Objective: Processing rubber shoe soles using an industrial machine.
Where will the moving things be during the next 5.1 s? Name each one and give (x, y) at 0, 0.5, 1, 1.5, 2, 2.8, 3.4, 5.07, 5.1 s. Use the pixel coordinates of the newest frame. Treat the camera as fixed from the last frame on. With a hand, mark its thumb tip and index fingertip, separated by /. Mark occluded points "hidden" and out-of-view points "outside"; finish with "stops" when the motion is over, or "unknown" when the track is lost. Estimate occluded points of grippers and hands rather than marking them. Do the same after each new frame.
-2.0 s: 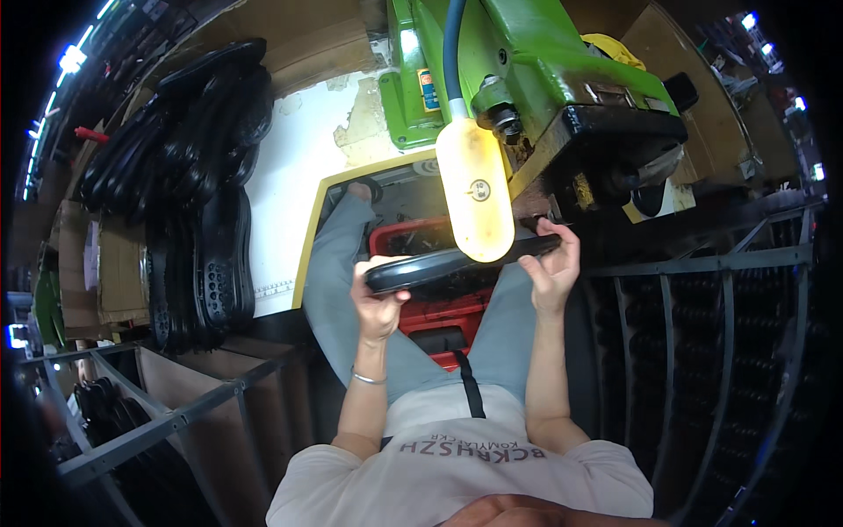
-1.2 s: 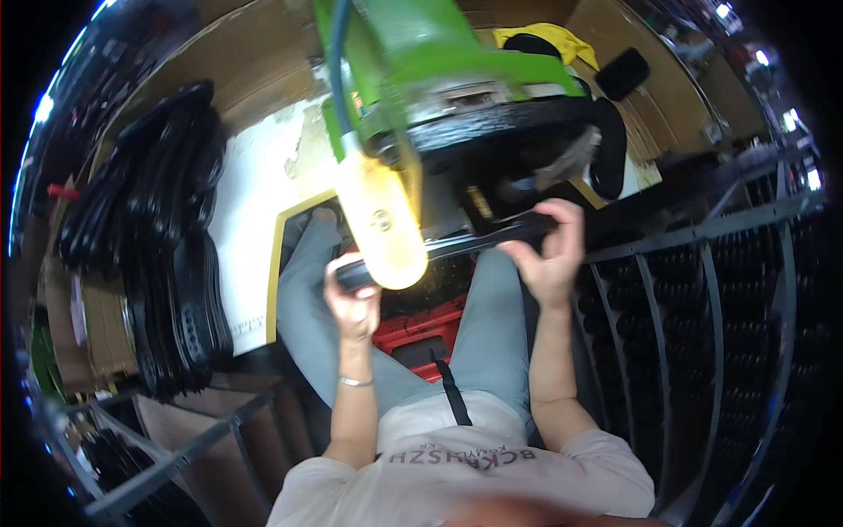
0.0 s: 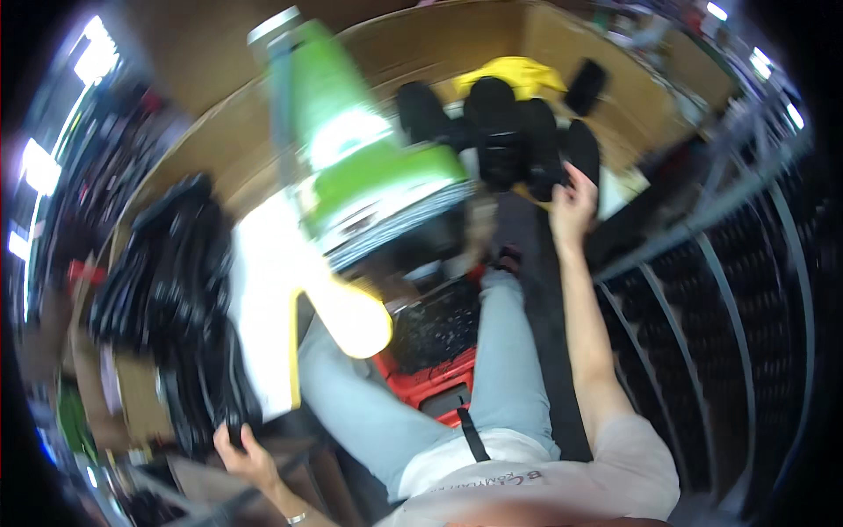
black rubber shoe sole: (227, 382) (442, 325) (464, 291) (402, 323) (433, 313) (451, 302) (466, 296) (397, 327) (397, 327)
left hand: (244, 429)/(230, 423) (394, 381)/(357, 350) (429, 333)/(401, 321) (363, 359)/(340, 346) (416, 329)/(400, 316) (445, 313)/(423, 302) (410, 322)/(386, 305) (370, 355)/(346, 353) (372, 354)/(351, 353)
right hand: (561, 190)/(566, 170) (495, 307)/(518, 247) (508, 267)/(543, 222) (452, 303)/(485, 258) (431, 314)/(458, 293) (483, 297)/(493, 276) (525, 280)/(560, 243) (445, 317)/(466, 290) (442, 316)/(463, 292)

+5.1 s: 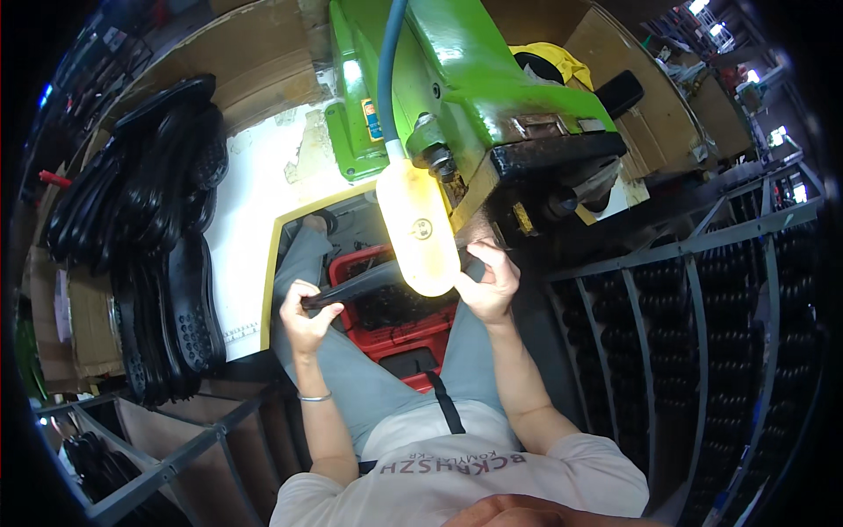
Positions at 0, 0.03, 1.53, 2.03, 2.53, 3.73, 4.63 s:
black rubber shoe sole: (393, 274) (393, 274) (476, 259) (545, 260) (654, 172) (607, 191) (607, 191)
black rubber shoe sole: (195, 303) (195, 303) (195, 303) (195, 303) (195, 303) (228, 336) (430, 266)
left hand: (349, 304)/(324, 298) (351, 303)/(328, 298) (394, 289)/(366, 260) (432, 347)/(430, 333) (218, 375)/(190, 342) (253, 384)/(223, 387) (394, 299)/(368, 273)
right hand: (442, 271)/(474, 246) (440, 270)/(471, 247) (513, 257)/(543, 243) (511, 305)/(520, 265) (599, 184)/(601, 176) (469, 292)/(469, 282) (491, 246)/(539, 194)

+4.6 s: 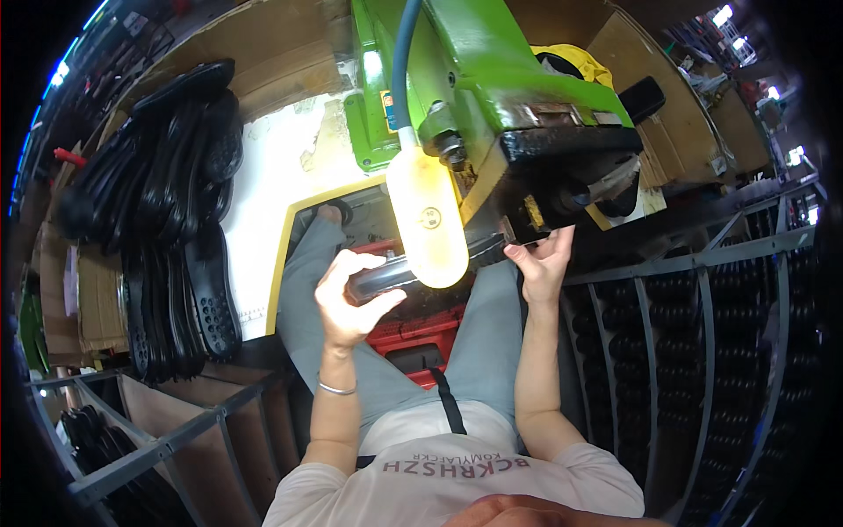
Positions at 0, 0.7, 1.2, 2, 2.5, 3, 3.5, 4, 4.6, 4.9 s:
black rubber shoe sole: (441, 261) (424, 270) (457, 257) (479, 258) (457, 256) (404, 264) (449, 256) (494, 248) (431, 275) (549, 266)
left hand: (402, 292)/(378, 264) (402, 289)/(390, 268) (430, 265)/(428, 247) (435, 260)/(423, 250) (381, 273)/(358, 259) (350, 288)/(334, 277) (444, 272)/(424, 248) (445, 276)/(416, 238) (370, 325)/(348, 318) (474, 362)/(478, 349)
right hand: (504, 245)/(555, 195) (444, 263)/(483, 241) (457, 268)/(473, 242) (510, 259)/(534, 245) (514, 261)/(550, 229) (443, 269)/(474, 238) (459, 264)/(460, 241) (549, 245)/(573, 242) (468, 271)/(504, 229) (551, 292)/(573, 257)

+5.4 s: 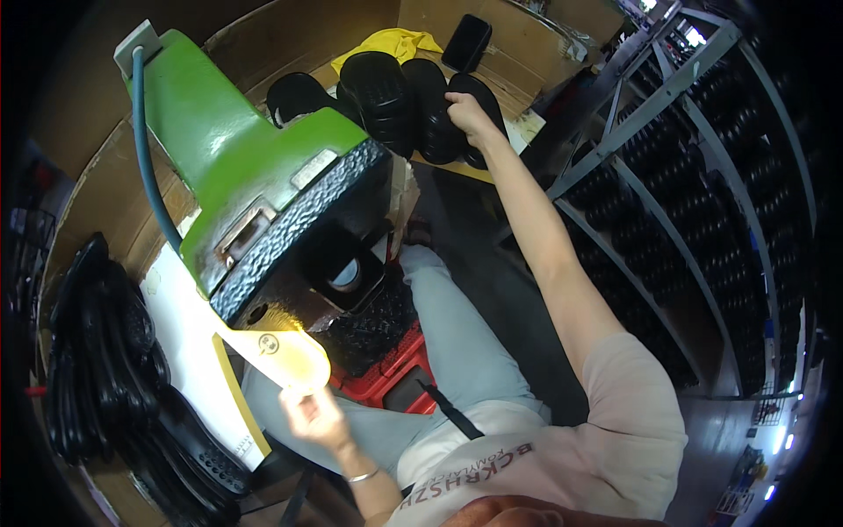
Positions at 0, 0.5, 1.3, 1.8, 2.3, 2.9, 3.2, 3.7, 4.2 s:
black rubber shoe sole: (429, 108) hidden hidden hidden hidden (421, 87) stops
black rubber shoe sole: (204, 441) (201, 435) (370, 292) (315, 344) (346, 324) (356, 304) (371, 290) (371, 289) (329, 338)
left hand: (313, 384)/(311, 382) (265, 465)/(240, 464) (346, 353)/(305, 335) (288, 395)/(259, 385) (328, 338)/(314, 333) (355, 319)/(332, 313) (365, 310)/(345, 305) (322, 343)/(292, 338) (288, 394)/(269, 399)
right hand: (452, 112)/(446, 95) (442, 200)/(442, 185) (431, 249)/(450, 188) (363, 306)/(385, 230) (339, 325)/(355, 275) (372, 300)/(377, 273) (399, 275)/(404, 255) (419, 259)/(443, 207) (375, 312)/(385, 261)

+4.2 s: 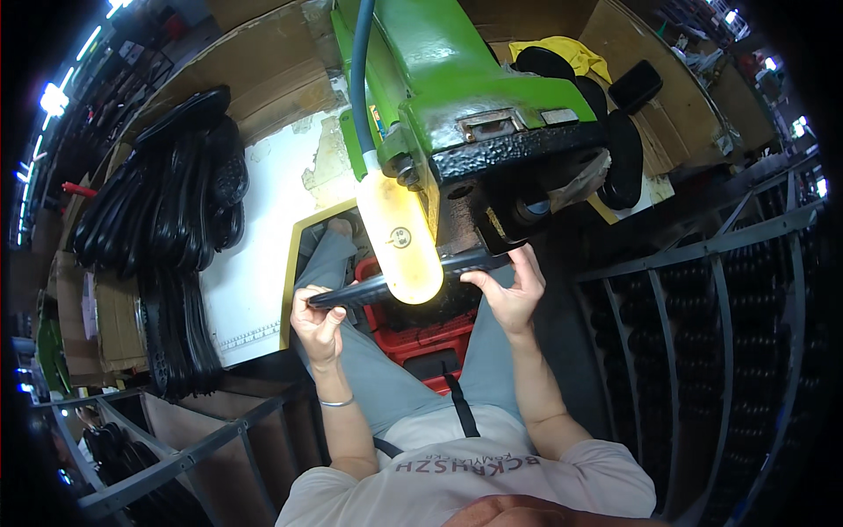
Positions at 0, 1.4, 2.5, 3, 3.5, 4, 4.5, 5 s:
black rubber shoe sole: (411, 277) (398, 277) (467, 263) (456, 313) (505, 300) (680, 158) (621, 165) (621, 165)
black rubber shoe sole: (229, 171) (229, 171) (229, 171) (229, 171) (230, 170) (231, 169) (232, 168) (308, 271)
left hand: (344, 305)/(323, 300) (364, 304)/(343, 294) (409, 292)/(384, 262) (432, 340)/(431, 330) (459, 264)/(452, 275) (324, 261)/(318, 260) (266, 213)/(249, 206) (316, 344)/(283, 343)
right hand: (465, 276)/(498, 237) (440, 274)/(466, 244) (508, 264)/(549, 218) (470, 325)/(461, 292) (508, 341)/(517, 301) (643, 187)/(646, 167) (620, 227)/(627, 219) (469, 284)/(470, 261)

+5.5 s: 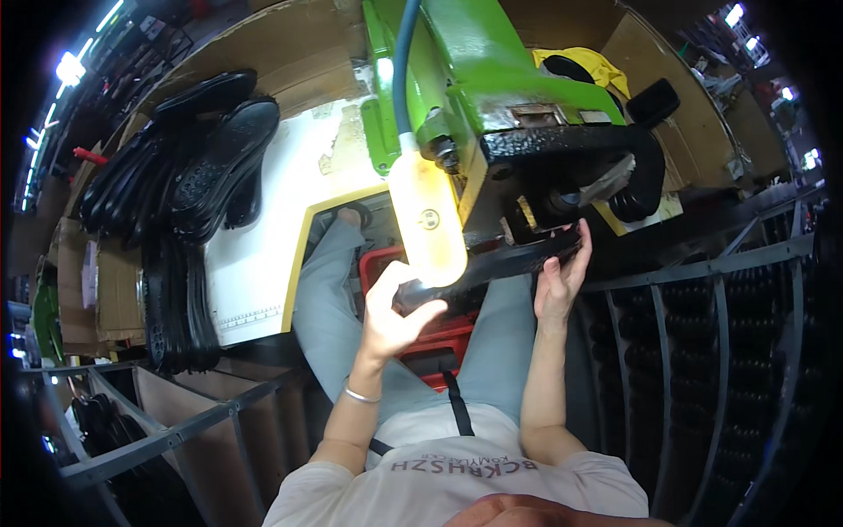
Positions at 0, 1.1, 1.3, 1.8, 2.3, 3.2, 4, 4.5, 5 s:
black rubber shoe sole: (490, 263) (416, 260) (443, 256) (418, 258) (447, 258) (512, 250) (410, 270) (456, 261) (466, 259)
left hand: (442, 308)/(422, 276) (374, 284)/(356, 271) (410, 278)/(382, 260) (392, 279)/(362, 263) (437, 268)/(424, 255) (473, 268)/(446, 244) (333, 298)/(315, 287) (462, 271)/(446, 255) (458, 276)/(442, 254)
right hand: (550, 257)/(583, 221) (457, 262)/(505, 228) (505, 253)/(550, 224) (490, 253)/(532, 220) (455, 260)/(492, 234) (560, 251)/(590, 235) (454, 275)/(502, 239) (462, 269)/(488, 248) (462, 275)/(493, 242)

